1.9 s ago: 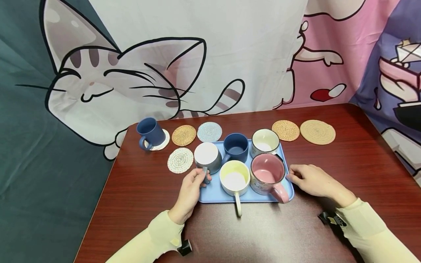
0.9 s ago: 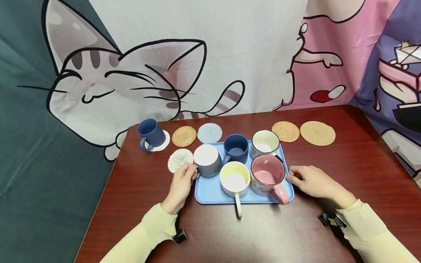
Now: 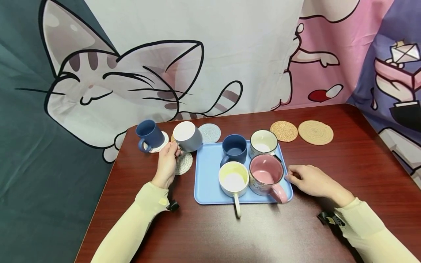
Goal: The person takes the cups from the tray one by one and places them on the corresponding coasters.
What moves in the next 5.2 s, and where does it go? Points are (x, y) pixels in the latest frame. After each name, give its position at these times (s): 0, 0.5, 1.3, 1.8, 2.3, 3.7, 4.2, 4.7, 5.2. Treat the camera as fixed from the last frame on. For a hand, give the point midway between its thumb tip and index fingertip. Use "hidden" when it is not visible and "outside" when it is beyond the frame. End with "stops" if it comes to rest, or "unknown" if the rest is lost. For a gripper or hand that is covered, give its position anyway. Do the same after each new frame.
grey mug with white interior: (187, 137) (183, 131) (178, 130) stops
left hand: (176, 147) (172, 139) (169, 137) (170, 137) (169, 137) (226, 164) (222, 161) (219, 159) (218, 158)

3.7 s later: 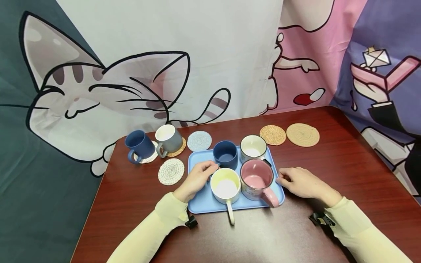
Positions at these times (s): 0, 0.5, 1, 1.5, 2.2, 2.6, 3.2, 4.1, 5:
dark blue mug: (225, 155) (223, 155) (222, 154) (221, 154) (219, 152) (214, 147) (203, 134) (197, 132) (196, 133)
left hand: (218, 170) (213, 167) (210, 165) (209, 165) (205, 162) (200, 155) (190, 142) (187, 140) (186, 141)

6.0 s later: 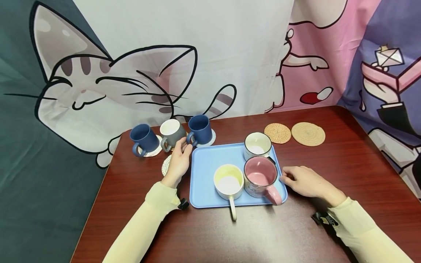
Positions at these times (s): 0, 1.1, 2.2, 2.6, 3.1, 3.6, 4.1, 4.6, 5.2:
cream mug with yellow interior: (229, 182) (229, 182) (229, 182) (228, 182) (224, 180) (222, 179) (220, 177) (218, 176) (204, 167)
left hand: (187, 141) (210, 191) (238, 214) (236, 213) (219, 205) (207, 198) (204, 195) (202, 193) (187, 186)

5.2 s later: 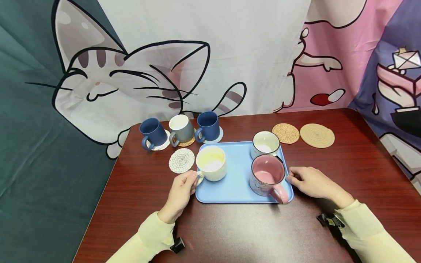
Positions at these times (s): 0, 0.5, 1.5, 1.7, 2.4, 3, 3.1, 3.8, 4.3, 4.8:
cream mug with yellow interior: (211, 163) (188, 152) (176, 152) stops
left hand: (194, 181) (173, 171) (164, 168) (164, 169) (164, 170) (165, 170) (164, 170) (156, 169) (194, 176) (196, 175)

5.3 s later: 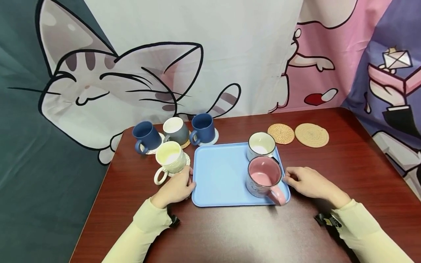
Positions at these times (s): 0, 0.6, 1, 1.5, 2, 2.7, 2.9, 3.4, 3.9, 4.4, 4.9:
white mug with black rim and handle: (261, 146) (261, 146) (261, 146) (261, 146) (261, 146) (261, 146) (261, 146) (262, 146) (265, 141) (274, 130) (280, 126)
right hand: (288, 181) (283, 166) (275, 162) (272, 163) (267, 160) (270, 156) (270, 155) (272, 156) (283, 152) (290, 140) (294, 134)

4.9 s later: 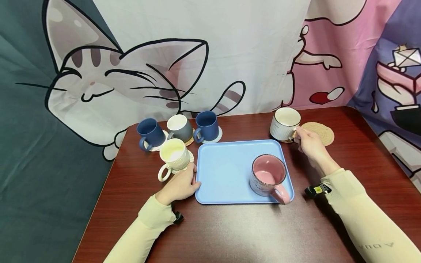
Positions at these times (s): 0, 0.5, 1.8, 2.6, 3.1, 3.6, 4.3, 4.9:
right hand: (299, 133) (300, 133) (302, 136) (300, 166) (290, 188) (281, 199) (280, 198) (285, 198)

